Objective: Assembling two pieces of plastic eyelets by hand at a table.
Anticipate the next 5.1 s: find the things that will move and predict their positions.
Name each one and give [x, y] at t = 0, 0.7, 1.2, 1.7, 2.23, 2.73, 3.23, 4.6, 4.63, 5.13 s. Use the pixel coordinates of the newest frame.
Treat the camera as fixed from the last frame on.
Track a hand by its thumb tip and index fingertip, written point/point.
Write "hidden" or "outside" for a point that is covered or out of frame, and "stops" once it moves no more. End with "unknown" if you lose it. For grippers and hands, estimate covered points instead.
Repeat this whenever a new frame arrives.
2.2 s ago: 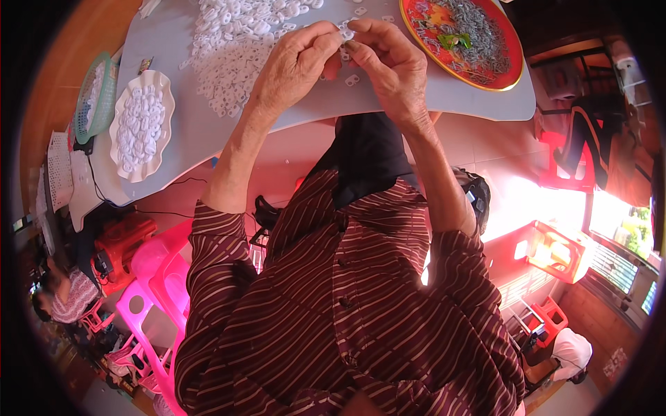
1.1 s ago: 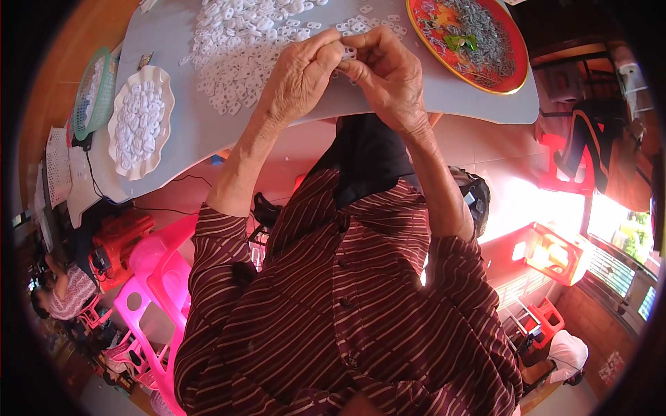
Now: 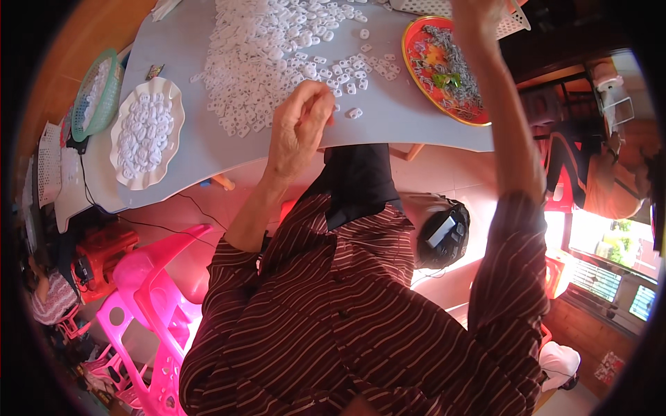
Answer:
flat white plastic eyelet plate: hidden hidden hidden hidden [343, 63] [340, 79] hidden hidden hidden hidden
left hand: [334, 96]/[332, 99] [333, 96]/[332, 101] [329, 80]/[333, 94] [336, 93]/[335, 97] [332, 80]/[334, 82] [336, 82]/[338, 80] [321, 92]/[327, 91] [380, 117]/[379, 117] [381, 115]/[379, 115] [337, 95]/[338, 95]
right hand: outside [377, 44]/[373, 38] [367, 49]/[369, 44] [368, 49]/[363, 44] [348, 64]/[343, 55] [352, 80]/[346, 69] [363, 66]/[359, 64] [374, 53]/[366, 44] [372, 49]/[364, 40] [366, 50]/[363, 44]

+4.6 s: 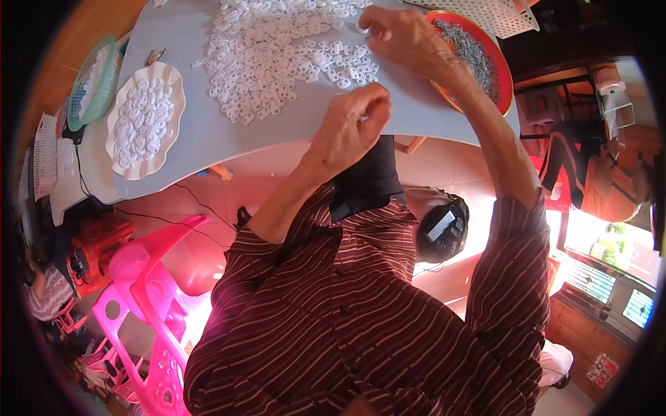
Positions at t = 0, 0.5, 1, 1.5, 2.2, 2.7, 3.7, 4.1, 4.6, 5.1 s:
small metal pin: hidden hidden hidden [412, 25] [363, 85] [362, 85] [361, 85] hidden hidden hidden
left hand: [388, 106]/[385, 106] [343, 85]/[344, 85] [353, 91]/[353, 91] [346, 84]/[348, 90] [356, 91]/[354, 95] [359, 92]/[358, 94] [362, 92]/[364, 92] [360, 90]/[360, 90] [310, 48]/[326, 34] [309, 61]/[320, 50]
right hand: [378, 40]/[370, 30] [373, 40]/[369, 35] [434, 34]/[431, 29] [422, 35]/[418, 34] [371, 84]/[369, 67] [372, 86]/[370, 70] [371, 83]/[368, 82] stops

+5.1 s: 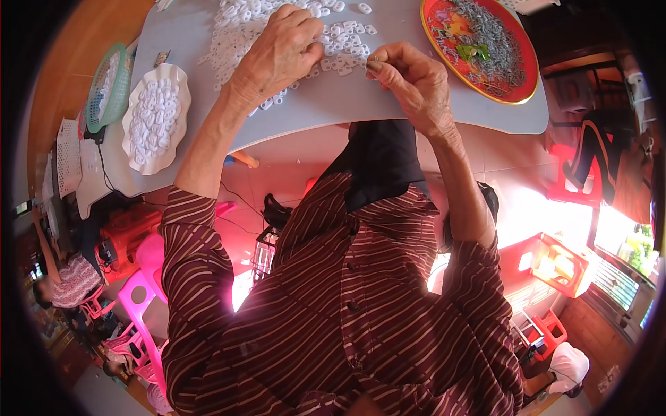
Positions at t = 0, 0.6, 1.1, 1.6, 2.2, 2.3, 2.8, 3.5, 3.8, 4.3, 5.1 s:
flat white plastic eyelet plate: [368, 68] [376, 58] [383, 62] hidden hidden hidden hidden hidden hidden hidden hidden
white plastic eyelet cap: hidden [363, 55] [377, 64] [365, 46] [372, 54] [373, 53] [371, 54] [372, 63] [375, 64] [380, 63] hidden
left hand: [312, 47]/[322, 35] [359, 64]/[365, 61] [370, 66]/[369, 63] [361, 46]/[369, 49] [363, 47]/[362, 64] [366, 50]/[361, 66] [361, 47]/[363, 58] [362, 56]/[357, 62] [364, 56]/[358, 67] [366, 56]/[364, 69] [335, 50]/[349, 66]
right hand: [373, 67]/[373, 66] [387, 57]/[379, 55] [394, 53]/[385, 53] [396, 53]/[390, 48] [381, 64]/[378, 44] [381, 64]/[378, 43] [372, 68]/[372, 45] [366, 75]/[369, 56] [369, 74]/[374, 62] [379, 67]/[374, 61] outside

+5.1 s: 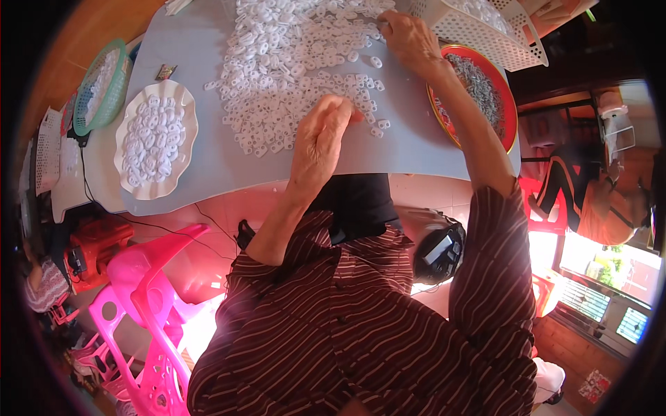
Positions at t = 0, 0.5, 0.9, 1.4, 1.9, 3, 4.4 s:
flat white plastic eyelet plate: hidden hidden [343, 66] [351, 91] [350, 101] [356, 128] [363, 128]
left hand: [346, 105]/[354, 119] [331, 103]/[344, 111] [337, 106]/[348, 116] [345, 95]/[345, 96] [352, 109]/[351, 109] [350, 129]/[350, 130] [358, 129]/[357, 130]
right hand: [382, 24]/[382, 18] [356, 42]/[351, 42] [346, 64]/[341, 56] [357, 81]/[346, 70] [361, 104]/[356, 101] [443, 77]/[439, 73] [447, 73]/[450, 73]

